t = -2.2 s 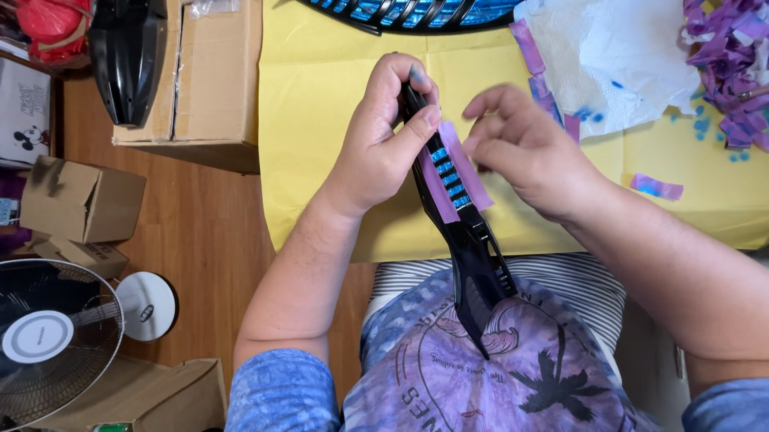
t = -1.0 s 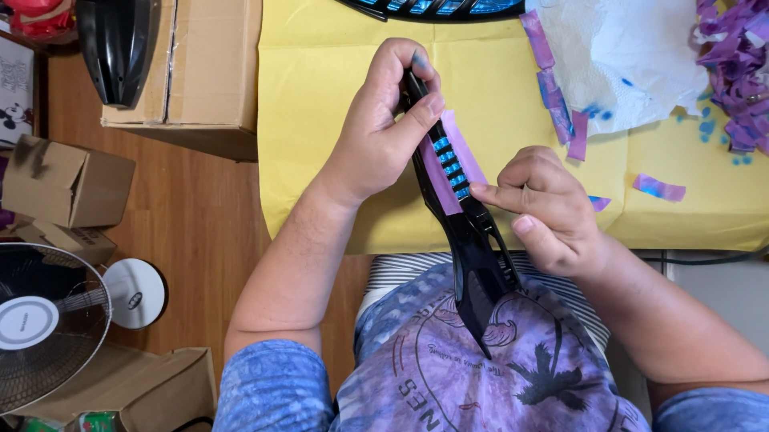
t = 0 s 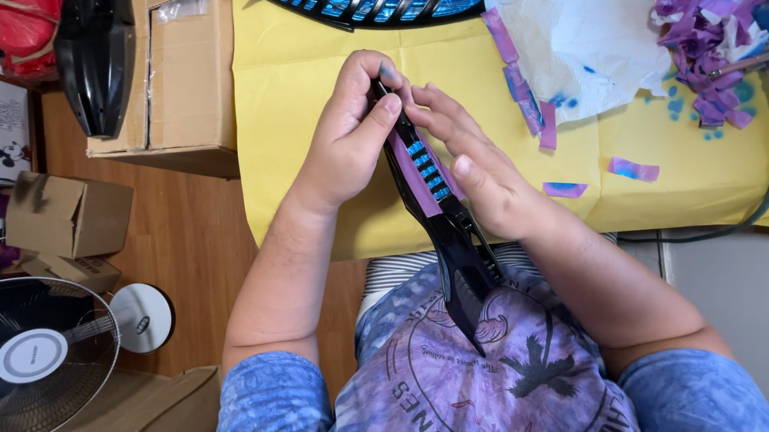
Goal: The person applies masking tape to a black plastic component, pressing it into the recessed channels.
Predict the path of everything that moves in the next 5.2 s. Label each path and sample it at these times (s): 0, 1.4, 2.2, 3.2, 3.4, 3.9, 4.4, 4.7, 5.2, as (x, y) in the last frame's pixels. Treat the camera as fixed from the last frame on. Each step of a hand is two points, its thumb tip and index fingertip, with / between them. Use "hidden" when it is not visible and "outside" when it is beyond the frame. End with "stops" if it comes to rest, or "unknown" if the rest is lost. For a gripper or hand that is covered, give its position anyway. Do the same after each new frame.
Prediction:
black plastic component with blue vents: (441, 216) (321, 141) (389, 168) (372, 142) stops
purple masking tape roll: hidden (407, 231) (511, 238) (488, 210) (484, 208) (489, 211) (460, 198) (456, 198) (456, 212)
short strip of purple tape: hidden hidden hidden hidden hidden hidden (503, 206) (492, 186) (480, 217)
left hand: (394, 97)/(396, 87) (407, 20)/(425, 29) (459, 103)/(473, 113) (484, 215)/(489, 207) (487, 221)/(477, 209) (496, 224)/(488, 214) (482, 205)/(453, 212) (477, 206)/(448, 212) (482, 218)/(449, 224)
right hand: (457, 160)/(408, 111) (414, 252)/(408, 239) (516, 258)/(519, 247) (493, 223)/(492, 219) (494, 228)/(513, 216) (506, 215)/(508, 204) (535, 196)/(534, 211) (575, 180)/(573, 186) (480, 217)/(488, 216)

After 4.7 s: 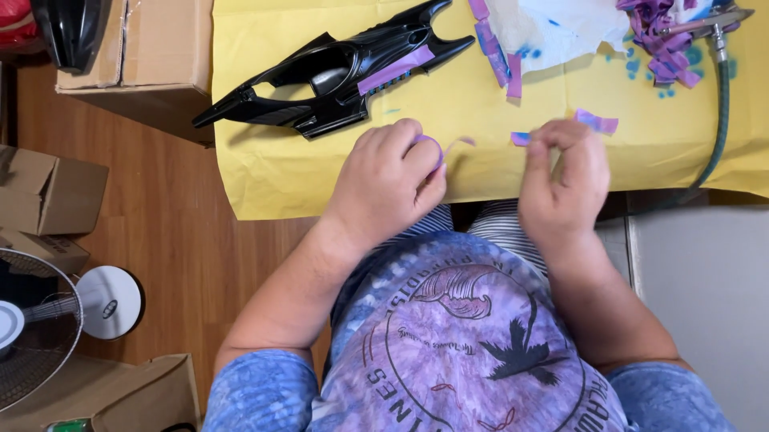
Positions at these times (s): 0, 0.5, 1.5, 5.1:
black plastic component with blue vents: (341, 79) (341, 79) (350, 53) hidden
purple masking tape roll: (428, 155) (427, 168) (436, 134) (436, 134)
short strip of purple tape: (461, 142) (450, 173) (502, 99) (428, 46)
left hand: (447, 161)/(420, 168) (451, 172)/(421, 180) (352, 72)/(338, 68) unknown
right hand: (538, 139)/(537, 146) (450, 173)/(458, 173) (506, 95)/(509, 90) (441, 55)/(439, 47)

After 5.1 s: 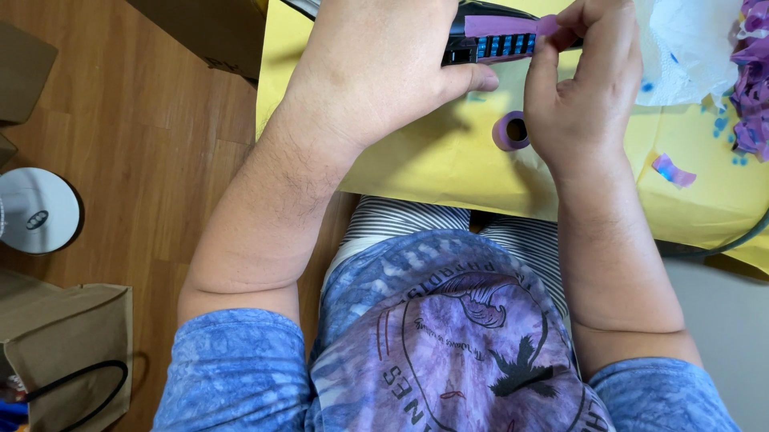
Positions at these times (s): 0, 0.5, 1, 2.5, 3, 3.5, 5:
short strip of purple tape: (547, 25) (573, 27) (572, 57) (537, 55) (535, 55) (539, 47) (540, 48)
right hand: (555, 42)/(562, 31) (552, 39)/(592, 5) (584, 34)/(598, 25) (547, 30)/(550, 27) (547, 31)/(551, 26) (545, 30)/(560, 7) (531, 53)/(544, 24)

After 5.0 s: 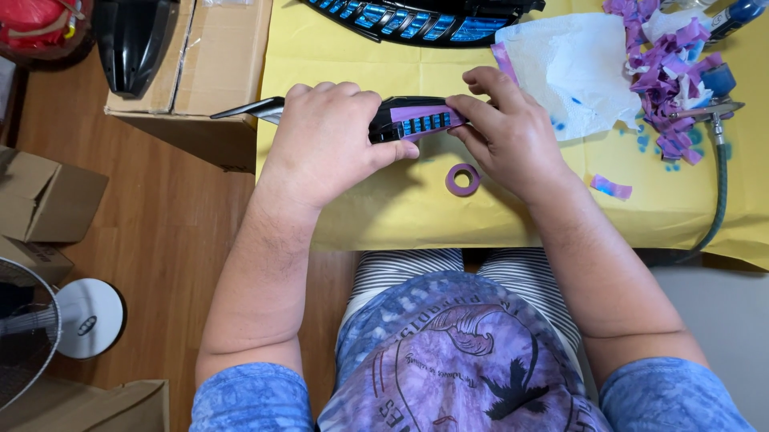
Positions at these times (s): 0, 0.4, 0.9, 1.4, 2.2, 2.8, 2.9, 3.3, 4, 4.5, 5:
black plastic component with blue vents: (387, 118) (384, 119) (383, 120) (379, 106) (384, 100) (384, 100) (384, 100) (384, 100) (384, 100) (384, 100) (395, 102)
purple masking tape roll: (463, 180) (463, 180) (463, 180) (463, 180) (463, 180) (456, 185) (450, 185) (446, 177) (446, 166) (452, 166) (452, 166)
short strip of purple tape: (455, 116) (455, 116) (453, 114) (451, 92) (451, 99) (451, 99) (451, 99) (451, 99) (451, 99) (451, 99) (470, 58)
short strip of purple tape: hidden hidden hidden hidden hidden hidden (470, 191) (478, 185) hidden hidden (492, 195)
left hand: (419, 151)/(369, 127) (418, 151)/(365, 131) (415, 155)/(366, 129) (414, 148)/(362, 99) (415, 161)/(397, 119) (465, 204)/(452, 192) (462, 200)/(445, 194) (461, 191)/(441, 192) (451, 171)/(437, 179) (400, 149)/(383, 109) (410, 148)/(374, 110)
right hand: (451, 121)/(454, 100) (449, 126)/(461, 79) (452, 122)/(460, 65) (512, 147)/(519, 126) (522, 210)/(518, 208) (476, 182)/(476, 183) (482, 185)/(484, 191) (524, 181)/(537, 157) (479, 246)/(474, 243) (510, 224)/(510, 212) (492, 192)/(494, 176)

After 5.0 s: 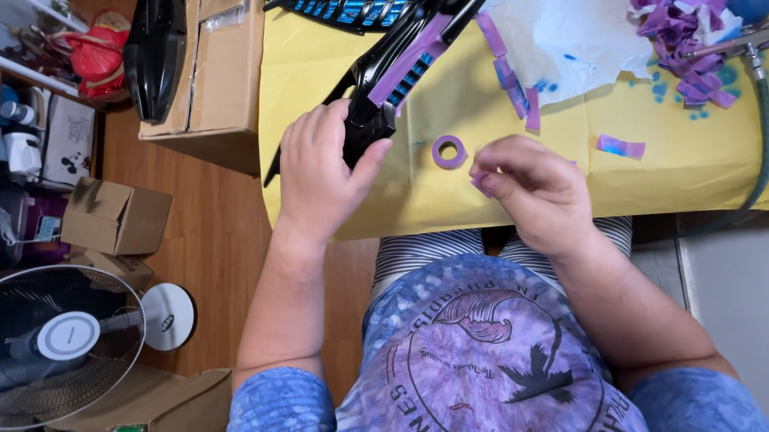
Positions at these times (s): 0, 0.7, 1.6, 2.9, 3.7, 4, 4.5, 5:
black plastic component with blue vents: (370, 98) (392, 123) (396, 128) (414, 131) stops
short strip of purple tape: (435, 43) (443, 62) (444, 68) (478, 77) (482, 78) stops
short strip of purple tape: (479, 180) (432, 157) (442, 152) (425, 161) stops
left hand: (390, 142)/(353, 109) (406, 177)/(370, 149) (407, 179)/(372, 151) (428, 192)/(389, 153) (428, 193)/(389, 157) stops
right hand: (480, 176)/(478, 160) (441, 152)/(448, 115) (451, 146)/(451, 140) (443, 155)/(483, 126) (441, 155)/(485, 129) (440, 155)/(484, 127) (439, 159)/(457, 117) (434, 156)/(472, 111)

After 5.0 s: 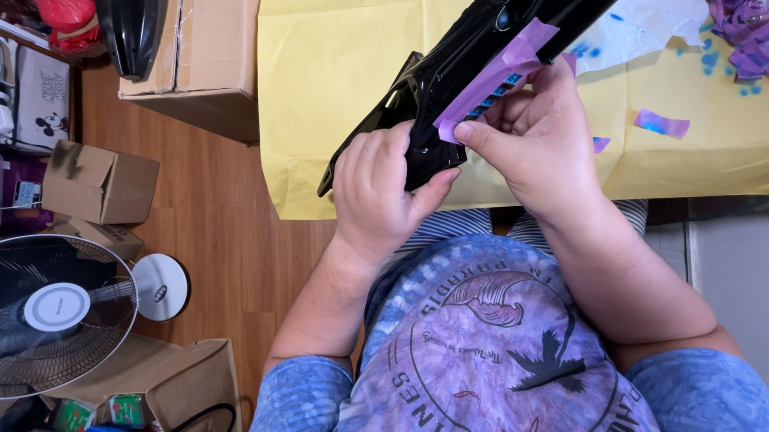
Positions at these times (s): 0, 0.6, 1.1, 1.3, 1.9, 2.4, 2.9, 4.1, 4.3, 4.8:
black plastic component with blue vents: (442, 100) (431, 98) (438, 103) (439, 104) (435, 105) (446, 116) (458, 133) (425, 254) stops
short strip of purple tape: (532, 37) (497, 28) (507, 39) (508, 44) (502, 42) (505, 58) (516, 90) (479, 288) (479, 293) (477, 286)
short strip of purple tape: (451, 132) (444, 118) (446, 124) (447, 126) (445, 127) (442, 138) (446, 166) (408, 248) (411, 250) (414, 244)
left hand: (454, 171)/(414, 128) (442, 156)/(401, 118) (448, 162)/(406, 124) (446, 164)/(406, 125) (442, 163)/(409, 131) (446, 176)/(424, 137) (433, 200)/(424, 151) (391, 259)/(391, 229) (393, 260)/(402, 231) (402, 258)/(411, 226)
right hand: (458, 126)/(506, 74) (489, 119)/(519, 89) (464, 124)/(466, 141) (468, 126)/(473, 142) (478, 121)/(493, 137) (475, 174)/(449, 132) (491, 251)/(456, 210) (423, 231)/(416, 223) (426, 235)/(428, 234) (424, 231)/(429, 230)

